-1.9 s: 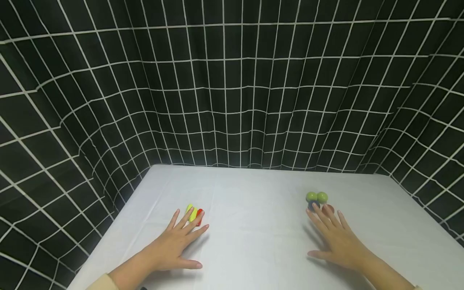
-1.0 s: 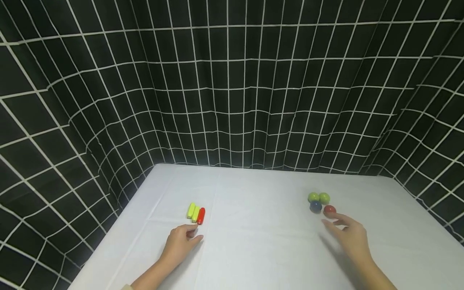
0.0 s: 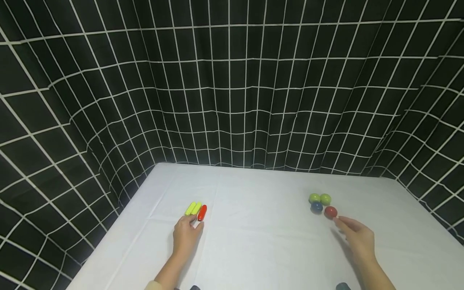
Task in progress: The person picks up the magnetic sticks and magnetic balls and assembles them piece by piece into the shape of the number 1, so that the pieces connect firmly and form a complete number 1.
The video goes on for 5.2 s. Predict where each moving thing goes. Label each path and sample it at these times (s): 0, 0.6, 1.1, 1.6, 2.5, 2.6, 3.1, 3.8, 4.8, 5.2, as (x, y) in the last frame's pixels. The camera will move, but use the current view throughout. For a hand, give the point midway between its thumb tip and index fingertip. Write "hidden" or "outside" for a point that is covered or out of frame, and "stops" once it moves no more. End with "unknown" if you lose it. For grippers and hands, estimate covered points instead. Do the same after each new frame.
red magnetic stick: (202, 213) (202, 213) (202, 213) (202, 213) (224, 214) (227, 213) (250, 219) (265, 222) stops
left hand: (204, 221) (206, 217) (208, 213) (207, 213) (230, 217) (233, 218) (255, 220) (270, 225) stops
right hand: (345, 218) (347, 215) (342, 210) (338, 209) (337, 210) (337, 210) (338, 211) (338, 211) (338, 213) (335, 216)

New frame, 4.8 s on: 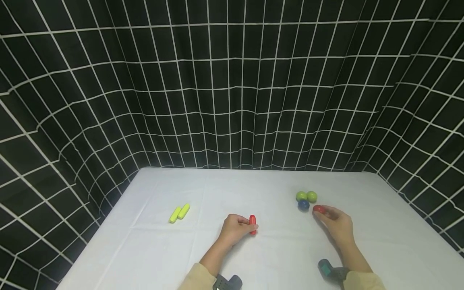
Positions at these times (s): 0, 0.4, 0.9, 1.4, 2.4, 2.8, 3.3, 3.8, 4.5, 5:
red magnetic ball: (318, 211) (315, 214) (305, 218) (284, 217) (256, 210) (254, 210) stops
right hand: (324, 209) (321, 213) (310, 215) (289, 213) (261, 208) (260, 207) (259, 208) (260, 207) (274, 207) (282, 213)

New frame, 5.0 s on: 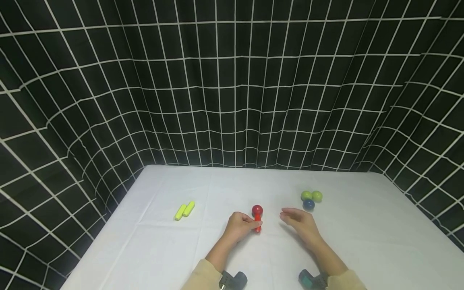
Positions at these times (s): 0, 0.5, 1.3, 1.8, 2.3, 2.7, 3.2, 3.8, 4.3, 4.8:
blue magnetic ball: (308, 205) (308, 205) (308, 205) (308, 205) (308, 205) (308, 204) (308, 204) (307, 206) (301, 214) (294, 219)
right hand: (287, 213) (295, 214) (312, 213) (320, 211) (317, 205) (316, 203) (316, 202) (315, 204) (307, 212) (300, 217)

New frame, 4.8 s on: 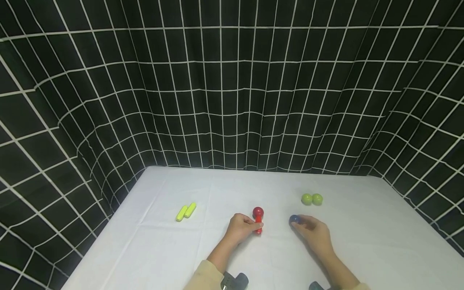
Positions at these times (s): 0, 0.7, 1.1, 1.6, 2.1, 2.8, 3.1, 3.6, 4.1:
blue magnetic ball: (294, 221) (280, 232) (271, 237) (263, 239) stops
left hand: (264, 228) (263, 227) (263, 227) (263, 227) (263, 226) (264, 227) (264, 227) (260, 229) (244, 232)
right hand: (301, 219) (284, 232) (274, 237) (267, 240) stops

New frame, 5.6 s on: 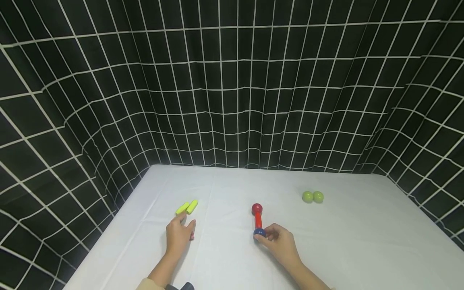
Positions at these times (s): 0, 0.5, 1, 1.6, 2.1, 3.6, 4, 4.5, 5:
red magnetic stick: (258, 221) (258, 221) (258, 221) (258, 221) (258, 221) (254, 216) (252, 212) stops
red magnetic ball: (257, 209) (257, 209) (257, 209) (257, 209) (257, 209) (253, 204) (251, 201) stops
blue magnetic ball: (260, 234) (260, 234) (259, 234) (260, 234) (259, 233) (256, 228) (253, 224) stops
yellow-green magnetic stick: (192, 206) (193, 206) (193, 207) (195, 208) (201, 213) (222, 228) (237, 232) (251, 237) (251, 236)
left hand: (195, 217) (195, 210) (198, 207) (200, 209) (205, 215) (227, 229) (243, 233) (256, 238) (257, 238)
right hand: (264, 235) (263, 235) (263, 235) (264, 234) (264, 234) (260, 226) (257, 222) stops

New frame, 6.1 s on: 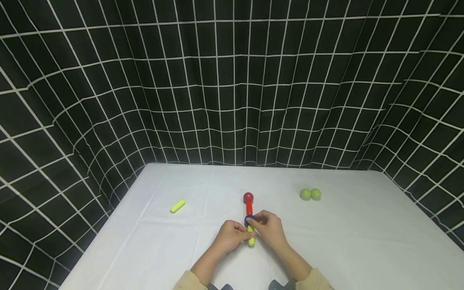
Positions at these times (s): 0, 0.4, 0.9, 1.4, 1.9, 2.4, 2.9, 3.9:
right hand: (254, 220) (254, 220) (255, 220) (256, 219) (275, 211) (302, 202) (318, 200) (324, 192)

